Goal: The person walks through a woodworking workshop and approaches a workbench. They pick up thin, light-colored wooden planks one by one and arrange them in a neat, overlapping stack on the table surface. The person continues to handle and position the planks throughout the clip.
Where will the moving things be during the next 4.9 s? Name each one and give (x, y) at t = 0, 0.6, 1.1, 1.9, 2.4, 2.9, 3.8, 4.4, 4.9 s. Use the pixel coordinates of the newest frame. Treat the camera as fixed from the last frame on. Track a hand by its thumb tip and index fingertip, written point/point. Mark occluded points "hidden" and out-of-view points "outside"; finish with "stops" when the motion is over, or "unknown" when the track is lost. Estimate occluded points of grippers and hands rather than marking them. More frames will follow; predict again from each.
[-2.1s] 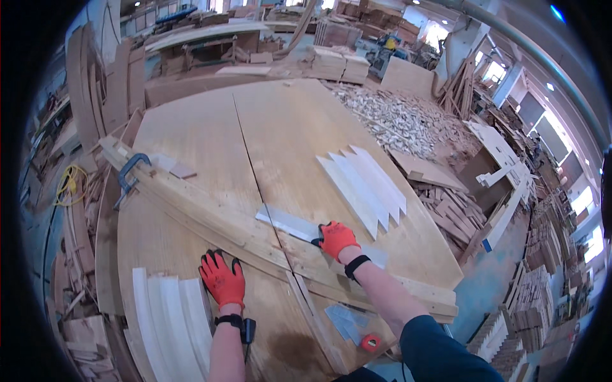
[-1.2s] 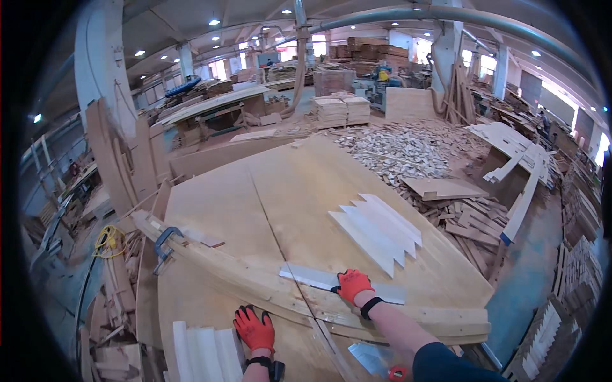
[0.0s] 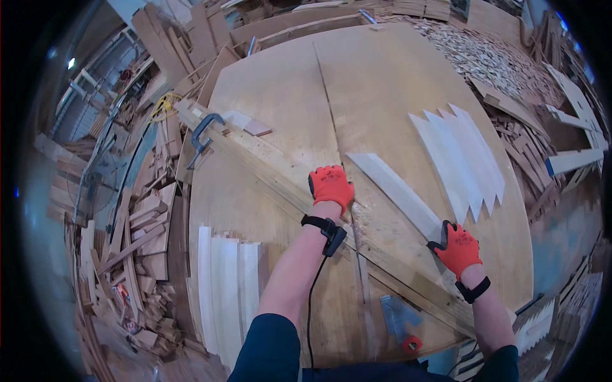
pale wooden plank: (404, 196) (417, 210) (336, 171) (316, 158) (315, 155) (317, 163) (309, 165) (307, 165) (320, 170)
plywood saw sled with diagonal fence: (346, 186) (346, 186) (346, 186) (346, 186) (340, 172) (340, 187) (332, 184) (330, 183) (345, 183)
left hand: (352, 185)/(338, 170) (452, 181)/(450, 143) (319, 199)/(314, 179) (308, 169)/(303, 157) (305, 162)/(302, 150) (310, 170)/(307, 157) (304, 175)/(300, 162) (300, 175)/(294, 163) (309, 176)/(302, 163)
right hand: (433, 247)/(449, 223) (428, 246)/(442, 230) (383, 208)/(391, 190) (366, 192)/(368, 177) (369, 226)/(380, 221) (376, 237)/(385, 233) (368, 237)/(379, 234) (362, 244)/(377, 238) (349, 207)/(367, 195)

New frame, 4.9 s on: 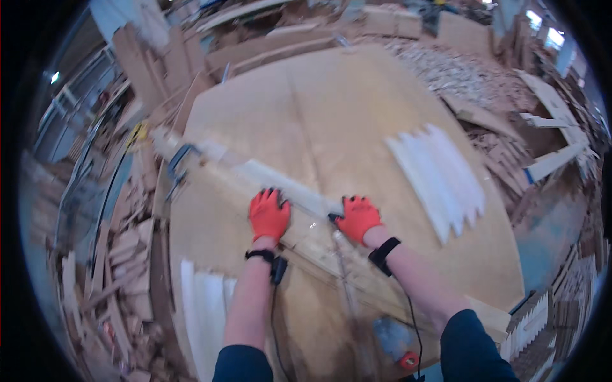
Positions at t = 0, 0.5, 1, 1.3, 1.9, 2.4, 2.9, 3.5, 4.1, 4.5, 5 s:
pale wooden plank: (295, 192) (287, 191) (281, 184) (278, 184) (389, 194) (397, 185) stops
pale wooden plank: (229, 294) (229, 294) (229, 294) (229, 294) (233, 324) (233, 282) (369, 240) (372, 232) (369, 233) (381, 223) (372, 227)
plywood saw sled with diagonal fence: (322, 196) (320, 212) stops
left hand: (284, 203)/(275, 191) (285, 203)/(277, 192) (286, 238)/(274, 219) (240, 301)/(207, 283) (219, 316)/(198, 299) (276, 297)/(286, 272) (328, 251)/(324, 221) (288, 240)/(274, 222) (398, 223)/(384, 201) (407, 215)/(395, 194) (339, 235)/(330, 211)
right hand: (331, 221)/(346, 206) (349, 227)/(357, 213) (306, 200)/(311, 179) (297, 205)/(301, 183) (399, 240)/(412, 218) (381, 239)/(386, 220) (420, 260)/(419, 251) (424, 263)/(433, 256) (451, 201)/(469, 181) (452, 180)/(463, 163) (373, 238)/(377, 215)

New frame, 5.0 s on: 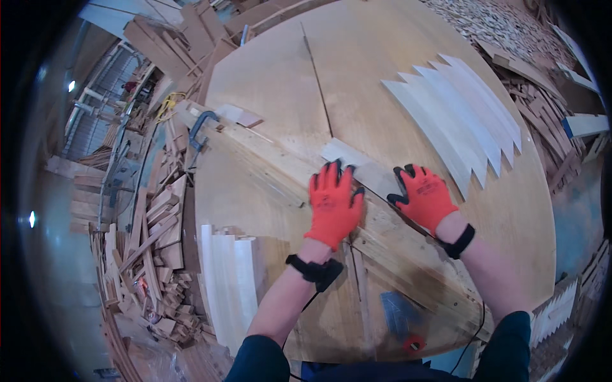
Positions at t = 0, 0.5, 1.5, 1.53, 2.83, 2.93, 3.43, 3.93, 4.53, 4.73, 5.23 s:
pale wooden plank: (392, 188) (389, 192) (388, 185) (389, 186) (405, 204) (405, 205) (407, 227) (413, 226) (430, 251) (414, 243) (339, 229)
small triangular wood offcut: hidden hidden hidden hidden (318, 271) (318, 271) (318, 271) (318, 271) (384, 266) (489, 228) (500, 103)
plywood saw sled with diagonal fence: (338, 167) (338, 167) (333, 167) (334, 168) (347, 172) (346, 170) (355, 201) (355, 239) stops
left hand: (357, 196)/(346, 168) (305, 217)/(281, 204) (308, 201)/(287, 191) (309, 201)/(288, 191) (324, 216)/(301, 203) (323, 216)/(300, 203) (322, 233)/(302, 221) (311, 252)/(287, 239) (383, 307)/(396, 283) (476, 313)/(495, 291) (324, 241)/(317, 221)
right hand: (397, 200)/(401, 174) (399, 213)/(402, 187) (396, 203)/(399, 182) (396, 203)/(399, 181) (401, 212)/(407, 197) (401, 213)/(407, 198) (403, 232)/(415, 214) (406, 249)/(413, 231) (449, 313)/(471, 288) (447, 312)/(467, 284) (394, 266)/(399, 239)

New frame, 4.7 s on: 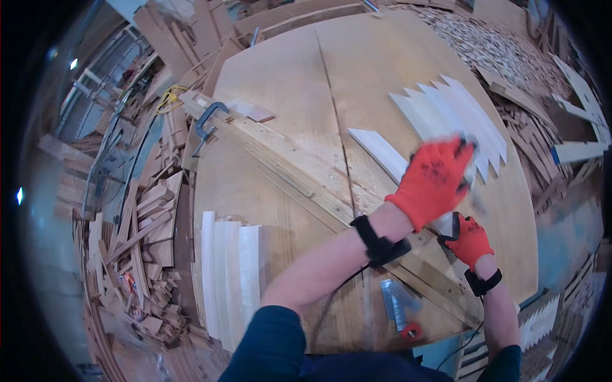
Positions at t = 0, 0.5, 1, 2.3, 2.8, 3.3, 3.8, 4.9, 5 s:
pale wooden plank: (400, 170) (330, 149) (314, 142) (305, 73) (304, 61) (305, 66) (306, 70) (296, 68) (296, 68)
small triangular wood offcut: (470, 164) (495, 94) stops
plywood saw sled with diagonal fence: (348, 174) (348, 174) (348, 174) (326, 78) (323, 62) (323, 64) (326, 72) (335, 87) (335, 87)
left hand: (467, 184)/(471, 143) (317, 168)/(312, 151) (312, 155)/(308, 143) (305, 81)/(301, 79) (306, 72)/(301, 69) unknown
right hand: (444, 243)/(458, 214) (383, 191)/(386, 166) (369, 175)/(366, 158) (374, 112)/(380, 105) (369, 96)/(376, 91) (367, 99)/(374, 95) (369, 108)/(376, 106) (355, 63)/(363, 53) (348, 69)/(355, 59)

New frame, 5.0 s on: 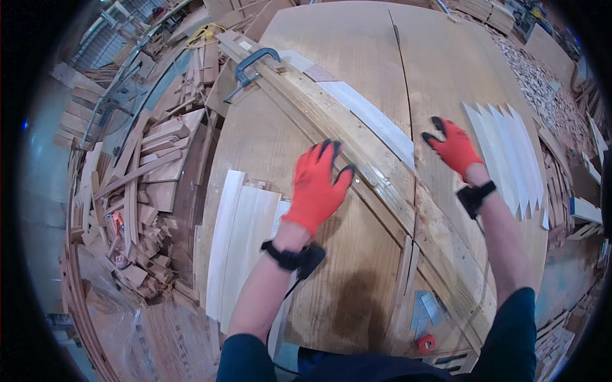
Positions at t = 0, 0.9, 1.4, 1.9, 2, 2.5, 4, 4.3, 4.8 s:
pale wooden plank: (373, 119) (446, 153) (486, 164) stops
pale wooden plank: (279, 222) (274, 258) (255, 264) (408, 189) (434, 196) (454, 220) (444, 206) (444, 201) (438, 201)
plywood saw sled with diagonal fence: (414, 153) (414, 153) (414, 153) (414, 153) (414, 153) (414, 153) (414, 153) (406, 164) (406, 168)
left hand: (345, 170)/(334, 146) (287, 279)/(252, 248) (274, 272)/(262, 248) (444, 226)/(457, 209) (450, 228)/(464, 212) (345, 196)/(331, 174) (349, 191)/(331, 171) (348, 186)/(334, 165) (355, 181)/(343, 163)
right hand: (431, 136)/(441, 118) (454, 190)/(463, 168) (486, 207)/(500, 189) (471, 239)/(483, 217) (479, 246)/(496, 226) (483, 273)/(499, 257) (445, 217)/(450, 199) (442, 213)/(448, 195) (437, 208)/(447, 193)

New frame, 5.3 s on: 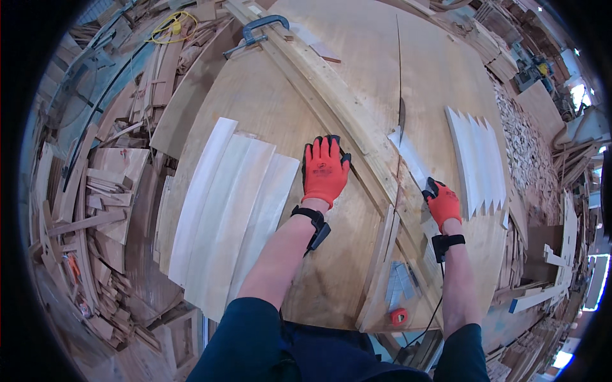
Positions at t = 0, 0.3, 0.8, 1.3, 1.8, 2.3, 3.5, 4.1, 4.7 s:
pale wooden plank: (427, 183) (426, 188) (440, 225) (416, 260) (434, 284) (424, 322) (389, 291) (365, 277) (358, 273)
small triangular wood offcut: hidden hidden (417, 206) (417, 206) (417, 206) (378, 263) hidden hidden hidden
plywood saw sled with diagonal fence: (400, 145) (399, 148) (416, 166) (395, 205) (393, 286) stops
left hand: (346, 161)/(333, 139) (344, 164)/(331, 143) (346, 201)/(333, 177) (316, 236)/(304, 213) (318, 290)/(303, 270) (378, 280)/(370, 262) (354, 320)/(356, 298) (352, 292)/(353, 272) (345, 287)/(344, 268)
right hand: (427, 196)/(434, 182) (425, 200)/(434, 186) (429, 231)/(436, 217) (408, 261)/(418, 249) (422, 302)/(437, 293) (412, 363)/(430, 351) (402, 342)/(424, 322) (402, 319)/(403, 301) (392, 317)/(398, 302)

